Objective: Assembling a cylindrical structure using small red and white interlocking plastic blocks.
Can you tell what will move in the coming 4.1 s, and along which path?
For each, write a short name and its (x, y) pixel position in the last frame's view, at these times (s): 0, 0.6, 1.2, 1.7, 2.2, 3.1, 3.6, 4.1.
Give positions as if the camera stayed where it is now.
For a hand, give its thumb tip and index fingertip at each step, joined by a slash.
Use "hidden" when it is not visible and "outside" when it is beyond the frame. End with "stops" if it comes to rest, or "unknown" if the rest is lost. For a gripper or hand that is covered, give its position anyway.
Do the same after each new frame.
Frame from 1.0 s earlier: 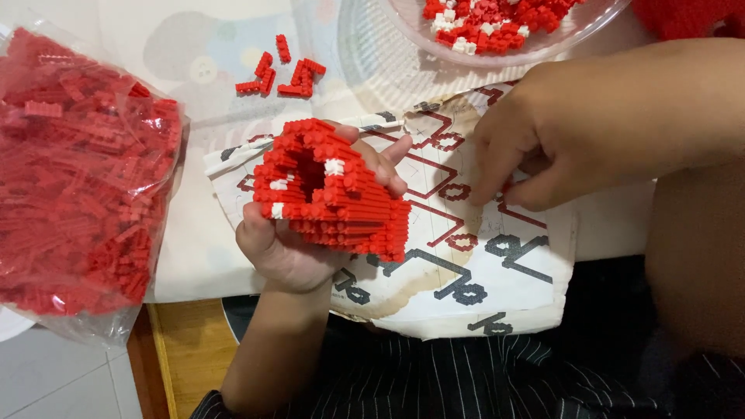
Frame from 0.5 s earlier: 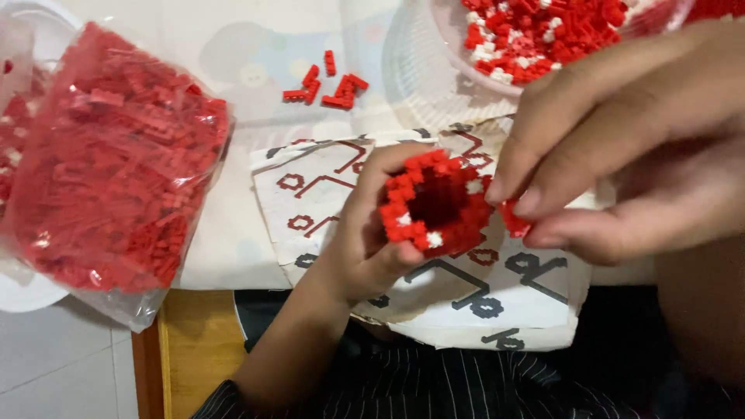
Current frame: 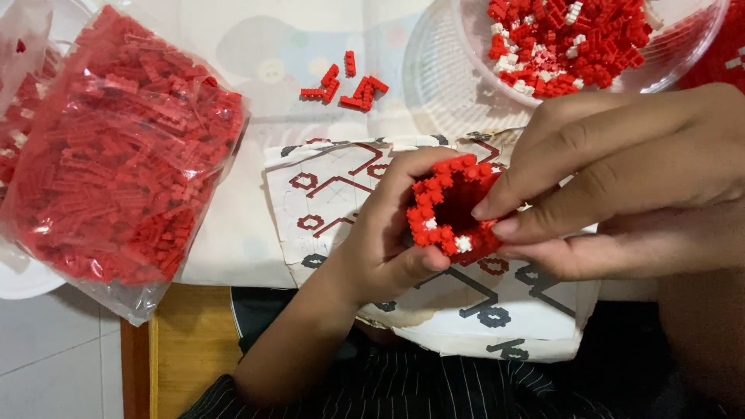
left hand: (444, 261)/(457, 159) (449, 265)/(461, 158) (449, 261)/(461, 157) (448, 261)/(458, 154) (448, 262)/(460, 159) (445, 244)/(451, 152) (439, 242)/(444, 148) (433, 266)/(461, 176)
right hand: (506, 257)/(495, 235) (512, 254)/(511, 234) (508, 250)/(507, 234) (494, 240)/(510, 237) (484, 237)/(520, 242) unknown

